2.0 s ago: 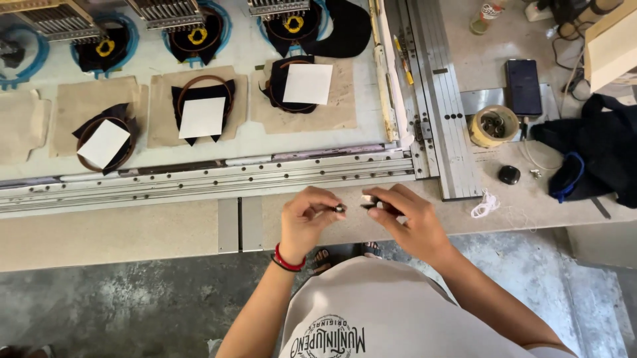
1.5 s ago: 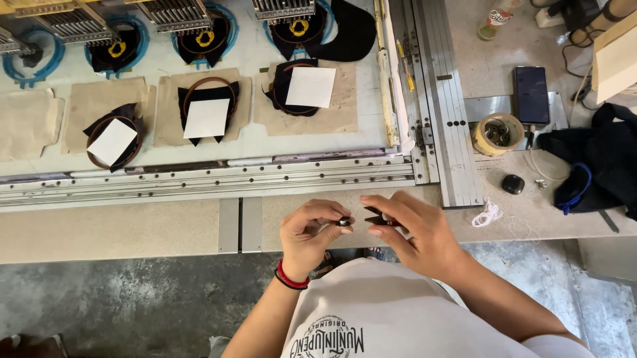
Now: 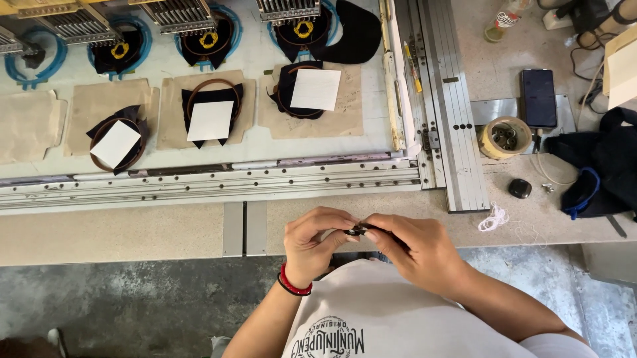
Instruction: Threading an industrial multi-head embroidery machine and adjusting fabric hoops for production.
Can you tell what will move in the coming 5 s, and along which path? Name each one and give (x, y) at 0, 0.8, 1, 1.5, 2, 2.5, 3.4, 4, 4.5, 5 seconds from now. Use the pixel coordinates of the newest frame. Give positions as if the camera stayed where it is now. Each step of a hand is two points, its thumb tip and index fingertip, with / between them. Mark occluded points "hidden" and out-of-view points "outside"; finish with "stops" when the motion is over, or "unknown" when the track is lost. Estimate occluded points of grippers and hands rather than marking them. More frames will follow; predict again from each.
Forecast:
black and red thread snips: (383, 234) (378, 233) (378, 233) (379, 233) (382, 234) (396, 227) (392, 228) (395, 213) (371, 248) (374, 245)
small metal bobbin: (354, 231) (351, 231) (351, 232) (355, 232) (358, 234) (357, 233) (355, 236) (343, 235) (351, 248) (352, 246)
left hand: (351, 228)/(348, 227) (355, 233)/(351, 221) (356, 233)/(351, 221) (359, 233)/(354, 223) (360, 237)/(354, 224) (363, 236)/(359, 225) (361, 237)/(360, 226) (347, 234)/(345, 226) (352, 241)/(357, 237) (354, 243)/(356, 235)
right hand: (374, 236)/(365, 224) (375, 230)/(364, 225) (377, 229)/(363, 224) (377, 230)/(365, 226) (376, 233)/(363, 227) (383, 226)/(375, 222) (383, 226)/(373, 221) (396, 221)/(384, 212) (379, 246)/(364, 242) (374, 245)/(362, 242)

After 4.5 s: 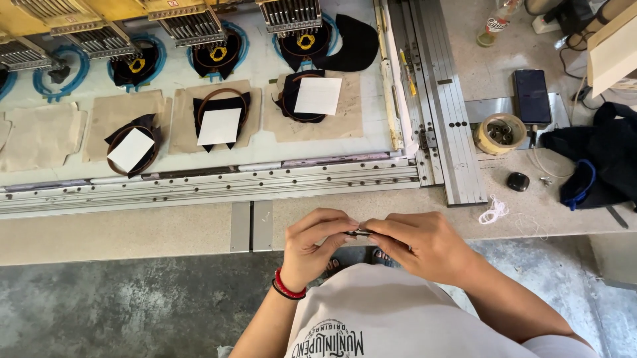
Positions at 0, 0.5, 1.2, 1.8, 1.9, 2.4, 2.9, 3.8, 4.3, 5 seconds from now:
black and red thread snips: (370, 234) (373, 231) (374, 230) (376, 231) (376, 231) (376, 231) (377, 232) (379, 230) (385, 222) (387, 220)
left hand: (352, 228)/(356, 223) (354, 230)/(355, 222) (354, 229)/(355, 219) (353, 230)/(354, 221) (352, 230)/(353, 221) (356, 232)/(354, 223) (356, 234)/(351, 225) (353, 238)/(348, 232) (354, 239)/(350, 235) (353, 237)/(353, 230)
right hand: (378, 232)/(363, 228) (373, 231)/(361, 228) (374, 230)/(364, 228) (376, 228)/(367, 227) (376, 230)/(366, 228) (375, 229)/(363, 227) (375, 232)/(365, 228) (374, 230)/(364, 226) (364, 236)/(358, 233) (368, 231)/(367, 234)

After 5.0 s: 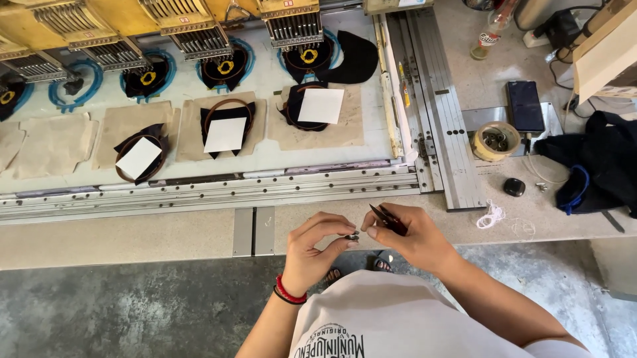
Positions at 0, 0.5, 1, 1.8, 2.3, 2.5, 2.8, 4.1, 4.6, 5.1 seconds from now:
black and red thread snips: (388, 220) (386, 225) (380, 227) (401, 253) (411, 211) (415, 196) (423, 162) (538, 179) (404, 213) (392, 215)
small metal bobbin: (351, 236) (356, 235) (356, 236) (275, 194) (247, 192) (309, 230) hidden hidden (369, 206) (347, 221)
white thread strand: hidden hidden hidden (330, 231) (390, 221) hidden hidden hidden hidden hidden
left hand: (356, 236)/(355, 228) (354, 235)/(358, 232) (354, 234)/(357, 227) (272, 198)/(277, 193) (240, 191)/(239, 189) (258, 188)/(258, 183) (259, 160)/(270, 155) (276, 162)/(284, 156) (373, 207)/(385, 196) (349, 222)/(354, 215)
right hand: (370, 231)/(369, 234) (369, 234)/(364, 232) (369, 231)/(363, 236) (390, 262)/(392, 268) (530, 237)/(523, 244) (564, 218)/(547, 228) (411, 178)/(411, 181) (511, 182)/(505, 181) (390, 230)/(368, 189) (367, 216)/(354, 220)

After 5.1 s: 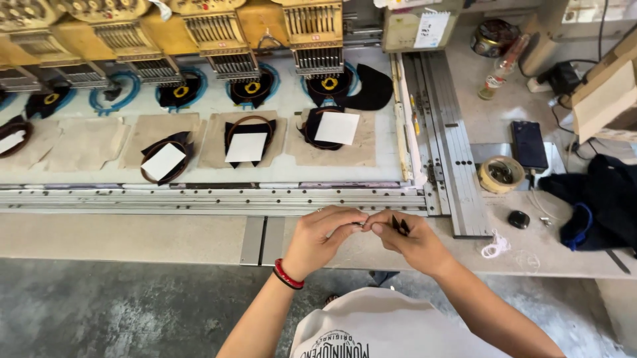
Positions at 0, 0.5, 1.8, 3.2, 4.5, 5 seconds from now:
black and red thread snips: (400, 227) (381, 226) (329, 239) (396, 235) (435, 230) (483, 211)
small metal bobbin: (358, 225) (337, 232) (288, 276) (344, 214) (352, 173) (355, 192)
left hand: (360, 226)/(365, 219) (339, 234)/(343, 226) (292, 270)/(295, 257) (349, 220)/(339, 212) (357, 167)/(350, 181) (360, 180)/(352, 200)
right hand: (376, 226)/(364, 229) (356, 232)/(350, 240) (312, 256)/(308, 268) (374, 234)/(362, 243) (419, 228)/(405, 224) (463, 210)/(449, 204)

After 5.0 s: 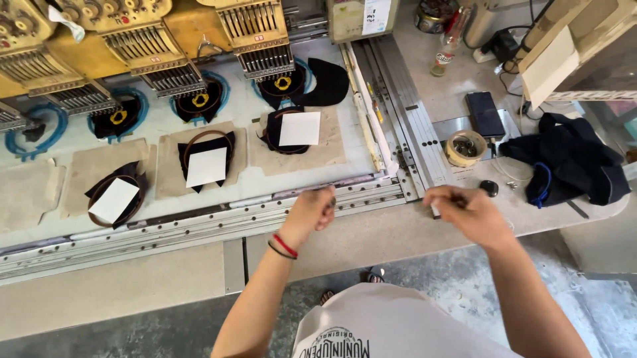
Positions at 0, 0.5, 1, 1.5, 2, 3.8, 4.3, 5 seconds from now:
black and red thread snips: (458, 201) (481, 204) (478, 128) (603, 71) hidden hidden (86, 236) outside
left hand: (334, 189)/(329, 211) (339, 195)/(343, 191) (325, 174)/(330, 173) (332, 186)/(336, 187) (316, 183)/(320, 186) unknown
right hand: (440, 203)/(425, 199) (462, 196)/(447, 199) (468, 122)/(451, 128) (588, 69)/(558, 80) outside (264, 163)/(282, 162) (78, 245)/(103, 239) outside

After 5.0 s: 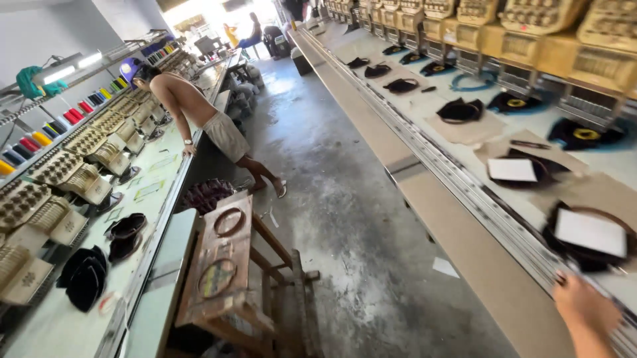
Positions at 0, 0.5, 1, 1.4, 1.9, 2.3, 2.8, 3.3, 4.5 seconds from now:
black and red thread snips: (560, 281) (564, 312) (462, 179) (452, 170) (455, 169) (455, 175) (457, 170) (465, 114) (467, 108)
yellow embroidery thread: hidden hidden hidden hidden hidden hidden (495, 79) (492, 99) (491, 92)
left hand: (178, 244)/(187, 245) (357, 209)/(359, 211) (416, 128)/(414, 133) (501, 88)/(503, 88) (510, 73)/(508, 73) (486, 54)/(483, 56) (473, 93)/(473, 97) (470, 114)/(471, 113) (470, 104)/(471, 104)
right hand: (563, 268)/(568, 279) (600, 223)/(614, 227) (467, 178)/(467, 187) (456, 170)/(452, 176) (460, 167)/(453, 174) (459, 173)/(453, 179) (459, 169)/(456, 173) (462, 116)/(469, 118) (463, 110)/(464, 113)

